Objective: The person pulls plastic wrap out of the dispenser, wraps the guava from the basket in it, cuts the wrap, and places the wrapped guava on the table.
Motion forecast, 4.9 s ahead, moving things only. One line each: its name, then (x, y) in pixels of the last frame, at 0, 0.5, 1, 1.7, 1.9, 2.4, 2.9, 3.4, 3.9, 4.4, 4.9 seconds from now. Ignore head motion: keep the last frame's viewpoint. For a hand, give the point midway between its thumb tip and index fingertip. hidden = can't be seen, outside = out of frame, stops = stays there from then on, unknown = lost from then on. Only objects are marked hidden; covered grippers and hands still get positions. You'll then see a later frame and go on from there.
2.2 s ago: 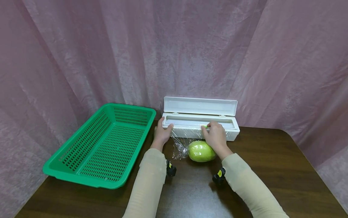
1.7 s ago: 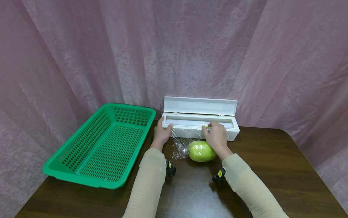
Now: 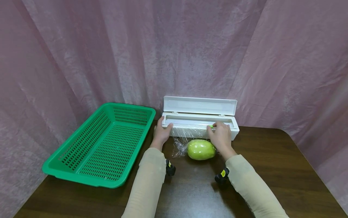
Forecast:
small green slide cutter: (212, 127) (214, 126) (214, 126) (218, 127) (219, 126) (220, 127) (221, 127) (222, 127) (224, 127) (224, 127) (227, 128)
right hand: (208, 126) (210, 126) (211, 126) (215, 126) (215, 126) (217, 126) (217, 126) (218, 127) (219, 126) (220, 126) (222, 126)

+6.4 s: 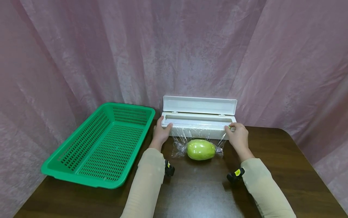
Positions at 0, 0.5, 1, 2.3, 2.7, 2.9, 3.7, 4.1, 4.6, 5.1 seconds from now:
clear plastic wrap sheet: (198, 140) (198, 140) (198, 140) (200, 142) (200, 145) (200, 146) (200, 146) (204, 147) stops
right hand: (226, 126) (229, 126) (236, 128) (229, 136) (232, 145) stops

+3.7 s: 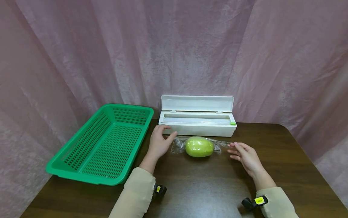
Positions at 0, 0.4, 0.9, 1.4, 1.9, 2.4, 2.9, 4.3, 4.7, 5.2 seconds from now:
left hand: (174, 131) (204, 141) (205, 146) stops
right hand: (229, 143) (230, 143) (230, 143) (228, 143) (215, 145) (213, 147) (214, 146) (212, 144) (216, 145) (210, 143)

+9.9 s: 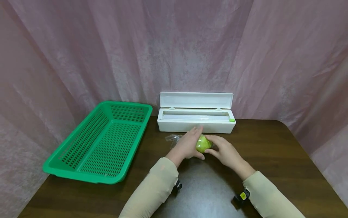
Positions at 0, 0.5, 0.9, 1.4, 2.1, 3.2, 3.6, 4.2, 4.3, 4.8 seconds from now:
left hand: (201, 141) (194, 142) (186, 140) (181, 142) (182, 140) (184, 141) (183, 142) (182, 143) (183, 143) (178, 140)
right hand: (203, 144) (198, 143) (194, 143) stops

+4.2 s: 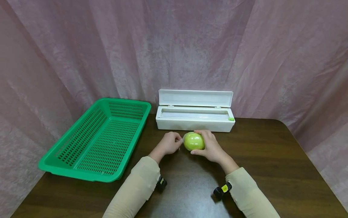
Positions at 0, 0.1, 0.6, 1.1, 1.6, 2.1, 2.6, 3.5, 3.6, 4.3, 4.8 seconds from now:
left hand: (181, 142) (182, 141) (177, 139) (182, 139) (180, 134) (181, 139) (182, 140) (180, 139) (179, 137) (183, 140) (182, 140)

